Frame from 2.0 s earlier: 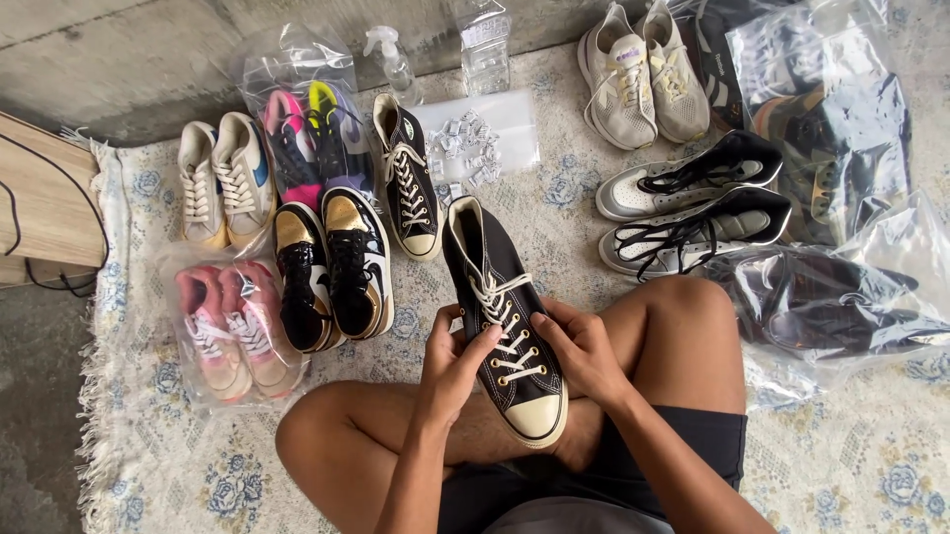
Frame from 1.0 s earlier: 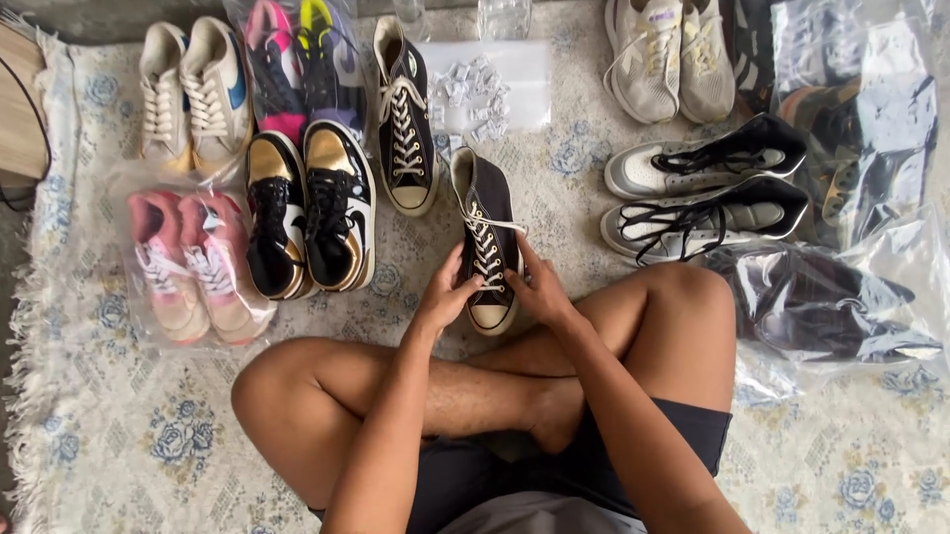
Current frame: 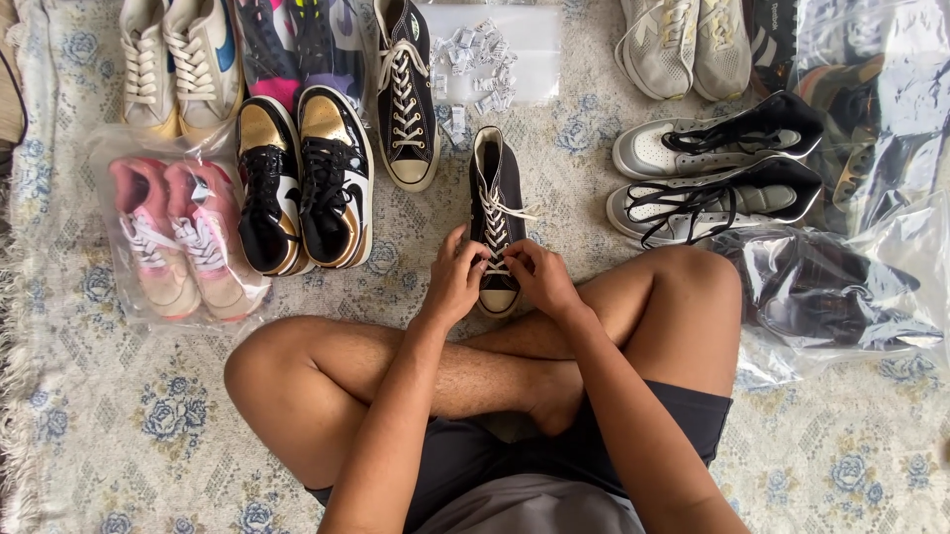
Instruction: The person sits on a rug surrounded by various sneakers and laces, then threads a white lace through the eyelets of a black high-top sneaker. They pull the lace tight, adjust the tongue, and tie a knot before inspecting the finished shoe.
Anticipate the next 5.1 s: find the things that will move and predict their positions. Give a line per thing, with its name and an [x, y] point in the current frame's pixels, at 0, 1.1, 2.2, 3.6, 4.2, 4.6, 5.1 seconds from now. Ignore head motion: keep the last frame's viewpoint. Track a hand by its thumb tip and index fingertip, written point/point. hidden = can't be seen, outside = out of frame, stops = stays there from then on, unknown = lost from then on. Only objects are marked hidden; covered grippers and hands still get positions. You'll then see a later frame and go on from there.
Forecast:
left hand: [482, 259]/[485, 257] [477, 260]/[486, 257] [483, 257]/[489, 251] [487, 239]/[488, 239] [493, 229]/[493, 226] [495, 226]/[493, 223] [498, 222]/[495, 217]
right hand: [510, 261]/[507, 255] [507, 263]/[508, 261] [512, 258]/[513, 249] [519, 240]/[517, 232] [523, 232]/[508, 219] [538, 227]/[528, 219] [526, 220]/[511, 208]

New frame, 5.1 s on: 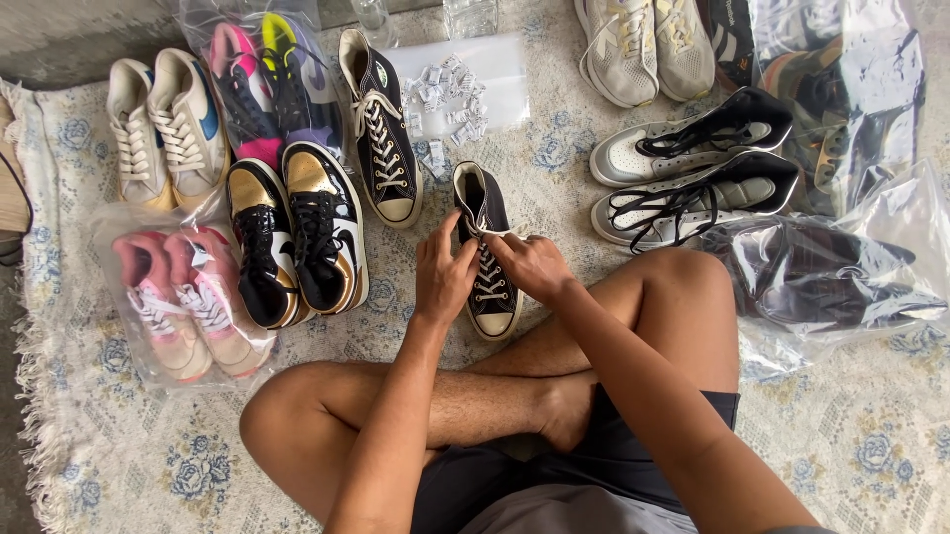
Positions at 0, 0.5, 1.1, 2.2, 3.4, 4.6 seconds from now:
left hand: [477, 251]/[474, 246] [470, 245]/[467, 243] [470, 243]/[469, 240] [469, 235]/[463, 229] [468, 224]/[463, 224] [481, 226]/[469, 215]
right hand: [502, 247]/[486, 236] [512, 244]/[499, 232] [501, 241]/[481, 229] [502, 232]/[495, 226] [496, 227]/[496, 225] [493, 228]/[495, 207]

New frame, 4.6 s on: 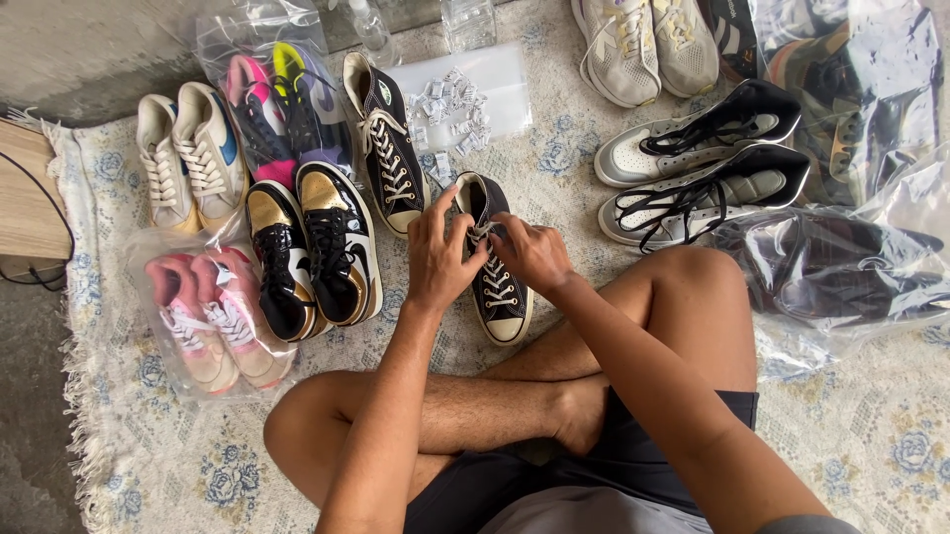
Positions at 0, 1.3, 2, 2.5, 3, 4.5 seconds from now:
left hand: [481, 236]/[469, 225] [477, 231]/[473, 235] [472, 243]/[468, 237] [479, 243]/[474, 242] [475, 238]/[472, 237] [521, 308]/[460, 274]
right hand: [494, 237]/[494, 215] [486, 222]/[492, 239] [487, 240]/[490, 240] [490, 231]/[489, 235] [495, 234]/[494, 235] [513, 236]/[524, 241]

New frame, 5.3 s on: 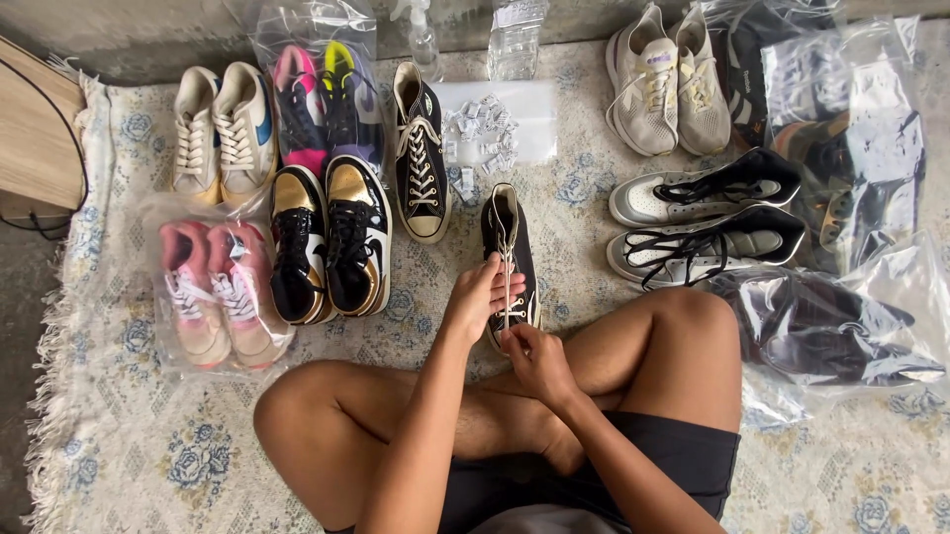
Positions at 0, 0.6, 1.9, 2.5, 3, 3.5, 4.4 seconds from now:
white shoelace: [508, 282] [510, 289] [499, 287] [499, 287] [499, 287] [502, 279] [507, 256]
left hand: [495, 254]/[511, 267] [511, 275]/[520, 278] [489, 204]/[471, 184] [476, 212]/[466, 197] [492, 216]/[489, 208] [499, 222]/[497, 224] [543, 259]/[500, 242]
right hand: [506, 334]/[503, 346] [522, 291]/[513, 296] [499, 211]/[508, 198] [544, 212]/[540, 201] [538, 263]/[536, 241] [528, 253]/[529, 232] [542, 252]/[539, 244]

